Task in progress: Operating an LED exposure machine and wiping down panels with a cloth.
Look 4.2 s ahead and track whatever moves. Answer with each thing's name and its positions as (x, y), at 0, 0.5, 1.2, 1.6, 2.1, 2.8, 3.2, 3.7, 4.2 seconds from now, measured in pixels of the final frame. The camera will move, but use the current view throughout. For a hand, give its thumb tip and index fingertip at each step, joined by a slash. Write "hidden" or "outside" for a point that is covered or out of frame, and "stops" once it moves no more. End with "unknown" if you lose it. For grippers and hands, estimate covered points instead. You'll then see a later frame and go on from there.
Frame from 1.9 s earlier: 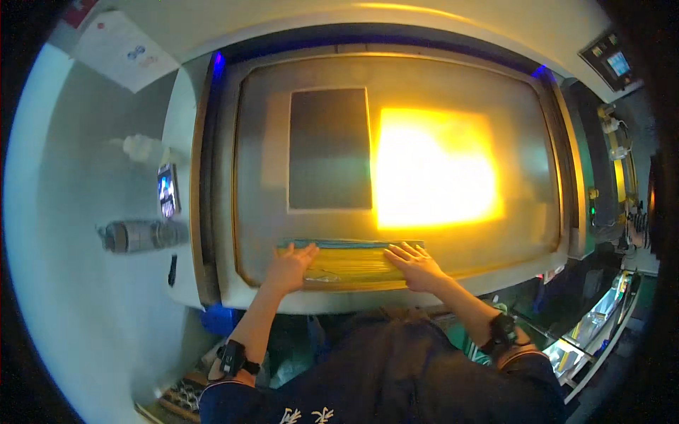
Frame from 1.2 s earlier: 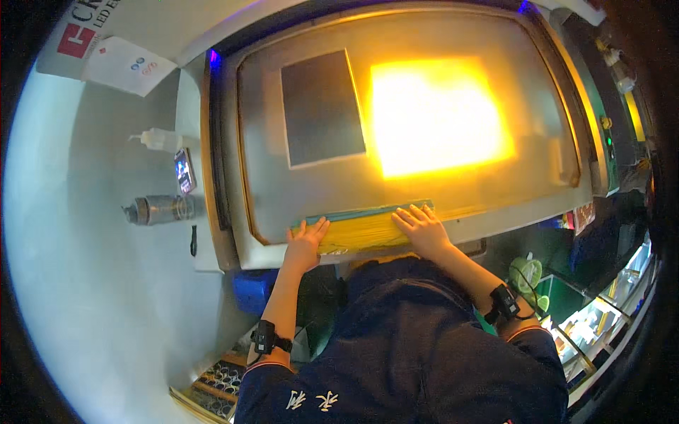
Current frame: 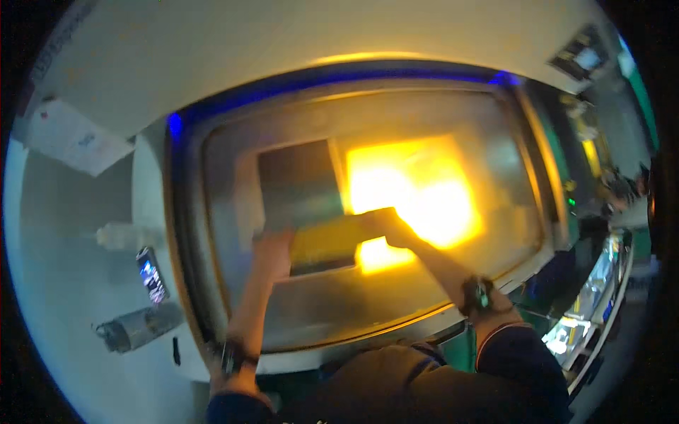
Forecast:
yellow cloth-wrapped wiper with blue edge: (331, 238) (369, 334) hidden hidden hidden hidden hidden hidden hidden
lower exposure drawer with hinged clear lid: (371, 217) (371, 217) (371, 217) (371, 217) (371, 217) (371, 217) (371, 217) (371, 217) (384, 201)
left hand: (282, 256)/(289, 235) (333, 365)/(345, 342) (369, 309)/(365, 302) (374, 317)/(369, 311) (355, 338)/(347, 330) (408, 341)/(371, 336) (397, 341)/(364, 342) (404, 338)/(371, 337) (391, 343)/(370, 325)
right hand: (377, 230)/(360, 219) (423, 328)/(405, 320) (469, 355)/(464, 345) (466, 336)/(460, 326) (468, 293)/(463, 281) (548, 213)/(559, 201) (548, 211)/(562, 202) (549, 209)/(565, 201) (475, 266)/(486, 251)

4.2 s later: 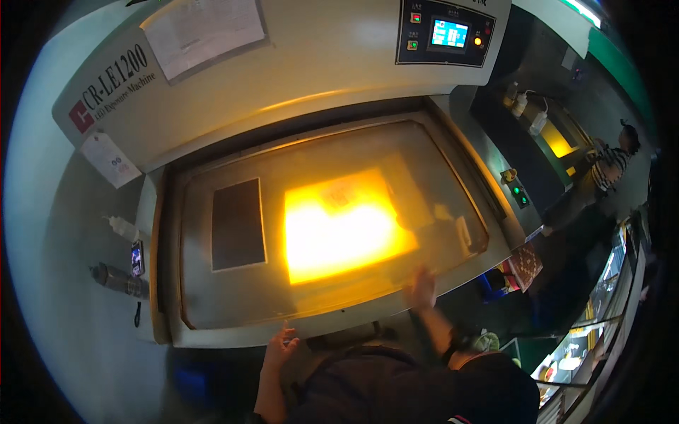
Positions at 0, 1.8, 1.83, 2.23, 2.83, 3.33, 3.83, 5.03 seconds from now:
dark panel with copper border: hidden hidden hidden hidden (228, 169) (228, 169) (240, 262) outside
lower exposure drawer with hinged clear lid: (329, 225) (312, 205) (314, 203) (305, 158) hidden hidden hidden hidden
upper exposure drawer with hinged clear lid: hidden (299, 127) (299, 127) (291, 152) (279, 192) (269, 245) (259, 244) (336, 352)
left hand: (306, 338)/(292, 319) (324, 369)/(320, 365) (322, 372)/(320, 370) (314, 356)/(305, 348) (257, 378)/(254, 370) (253, 344)/(258, 331) (226, 261)/(205, 249) outside
right hand: (419, 282)/(432, 265) (382, 212)/(385, 198) (381, 207)/(385, 194) (360, 133)/(372, 119) (325, 279)/(336, 271) (331, 342)/(357, 335) (256, 292)/(276, 294) outside

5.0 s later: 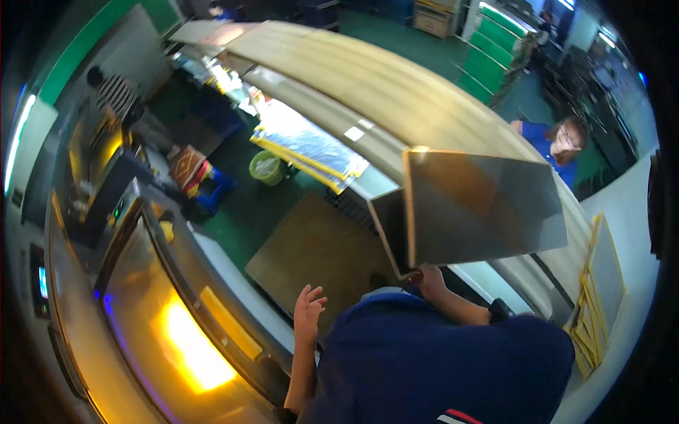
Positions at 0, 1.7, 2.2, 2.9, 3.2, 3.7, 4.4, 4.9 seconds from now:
yellow cloth-wrapped wiper with blue edge: (230, 323) hidden hidden hidden hidden hidden (240, 237) (172, 292)
long dark panel with copper border: (480, 208) outside stops
upper exposure drawer with hinged clear lid: (159, 339) (159, 339) (161, 398) (186, 358) stops
left hand: (315, 300)/(303, 285) (243, 399)/(236, 407) (247, 371)/(235, 373) (243, 381)/(236, 393) (240, 386)/(229, 399) (248, 386)/(238, 399) (242, 384)/(233, 396) (226, 387)/(221, 396)
right hand: (419, 261)/(413, 264) (99, 365)/(80, 367) (168, 349)/(160, 342) (258, 321)/(247, 317) (247, 316)/(242, 323) (229, 290)/(227, 293) (275, 211)/(275, 212) (184, 241)/(178, 249)

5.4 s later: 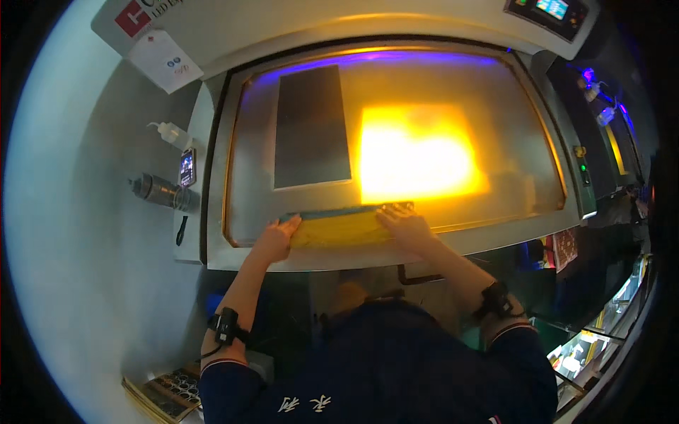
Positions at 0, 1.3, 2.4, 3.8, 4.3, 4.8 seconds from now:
yellow cloth-wrapped wiper with blue edge: (342, 227) (317, 86) (318, 93) (386, 303) hidden hidden
left hand: (286, 240)/(298, 217) (278, 98)/(286, 84) (277, 107)/(290, 91) (326, 311)/(351, 292) (381, 269)/(378, 257) (376, 264)/(369, 256)
right hand: (395, 228)/(381, 211) (361, 88)/(345, 75) (369, 91)/(351, 83) (443, 303)/(426, 286) (463, 310)/(465, 289) (533, 249)/(539, 236)

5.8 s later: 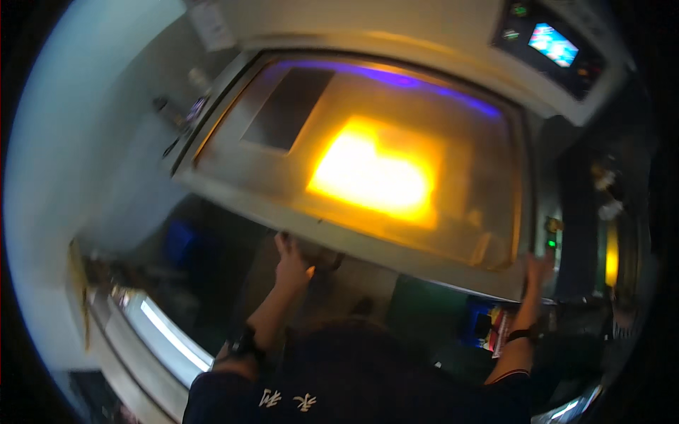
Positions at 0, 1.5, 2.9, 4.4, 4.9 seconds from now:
lower exposure drawer with hinged clear lid: hidden hidden hidden (389, 143) (403, 170)
upper exposure drawer with hinged clear lid: (366, 164) (366, 164) (336, 152) (374, 77) hidden
left hand: (309, 270)/(289, 240) (297, 270)/(293, 246) (203, 100)/(199, 99) (200, 214)/(205, 208) (207, 222)/(218, 214)
right hand: (527, 251)/(546, 246) (530, 253)/(550, 256) (320, 235)/(334, 224) (354, 180)/(371, 174) (330, 235)/(348, 241)

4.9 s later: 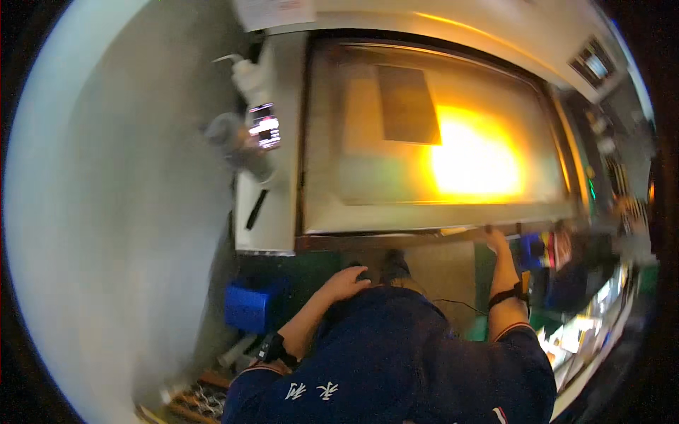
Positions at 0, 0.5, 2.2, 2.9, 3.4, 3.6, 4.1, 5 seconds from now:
small dark panel with copper border: (408, 105) (408, 105) outside hidden hidden hidden hidden hidden
small dark panel with copper border: hidden hidden outside (529, 247) (410, 161) hidden hidden (399, 127)
lower exposure drawer with hinged clear lid: (446, 143) (431, 157) (429, 128) (429, 128) (429, 128) (429, 128) (439, 127) (424, 158)
left hand: (362, 286)/(357, 270) (411, 246)/(385, 177) (492, 228)/(493, 201) (441, 247)/(448, 215) (420, 199)/(418, 174) (412, 196)/(399, 179) (407, 192)/(405, 170) (417, 195)/(411, 172)
right hand: (469, 227)/(477, 224) (471, 247)/(472, 227) outside (499, 277)/(490, 273) (500, 208)/(501, 200) (589, 199)/(599, 192) (585, 161)/(592, 164) (474, 266)/(478, 263)

